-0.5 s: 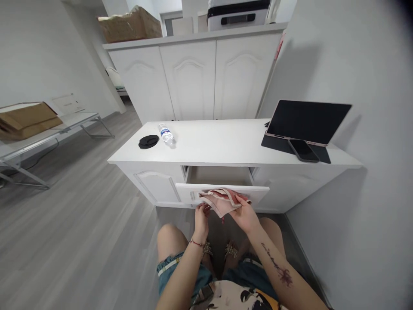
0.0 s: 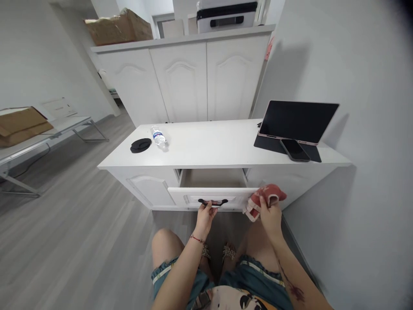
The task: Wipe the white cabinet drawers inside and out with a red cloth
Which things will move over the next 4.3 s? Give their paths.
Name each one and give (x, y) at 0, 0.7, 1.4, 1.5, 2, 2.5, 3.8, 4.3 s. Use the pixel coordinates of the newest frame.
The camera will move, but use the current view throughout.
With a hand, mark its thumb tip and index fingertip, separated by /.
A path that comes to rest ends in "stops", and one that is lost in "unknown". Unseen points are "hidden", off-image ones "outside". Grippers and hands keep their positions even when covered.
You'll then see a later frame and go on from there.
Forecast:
red cloth with white lettering: (265, 200) (245, 209) (225, 238) (226, 245) (219, 273) (228, 300) (239, 210) (238, 210)
white drawer with black handle: (214, 197) (213, 182) (212, 178) stops
left hand: (213, 201)/(210, 203) (212, 184)/(210, 188) (215, 194)/(213, 195) (216, 220)/(217, 219) (206, 271)/(212, 265) (219, 290)/(216, 271) (207, 200)/(206, 200) (211, 195)/(210, 194)
right hand: (260, 197)/(260, 197) (246, 206)/(246, 210) (228, 235)/(228, 231) (228, 241)/(228, 235) unknown

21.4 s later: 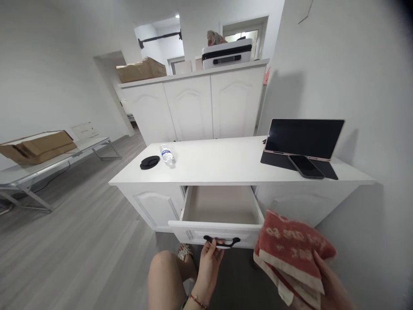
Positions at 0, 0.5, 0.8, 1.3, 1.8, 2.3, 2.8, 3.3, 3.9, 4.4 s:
red cloth with white lettering: hidden (234, 202) (198, 221) (202, 205) (208, 195) (229, 195) (234, 209) (225, 226) (205, 219) (220, 202)
white drawer with black handle: (221, 227) (225, 237) (224, 239) (224, 239) (224, 238) (224, 239) (225, 239) (224, 240) (224, 239) (223, 235)
left hand: (215, 239)/(214, 242) (215, 252)/(216, 257) (215, 252)/(216, 256) (214, 251)/(216, 257) (214, 251)/(216, 256) (215, 251)/(217, 255) (214, 252)/(217, 256) (215, 252)/(217, 255) (214, 251)/(216, 258) (215, 246)/(217, 252)

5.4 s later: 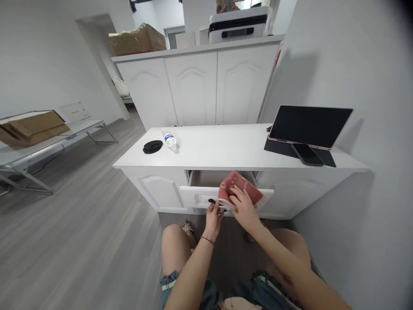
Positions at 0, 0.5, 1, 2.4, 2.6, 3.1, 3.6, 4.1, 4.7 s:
red cloth with white lettering: (238, 190) (199, 196) (218, 200) (212, 215) (211, 211) (208, 202) (253, 202) (255, 215) (233, 236)
white drawer with black handle: (225, 195) (226, 196) (226, 196) (225, 197) (225, 197) (225, 197) (224, 197) (224, 194) (221, 181)
right hand: (233, 205)/(227, 200) (197, 206)/(191, 206) (214, 208)/(209, 205) (215, 207)/(215, 208) unknown

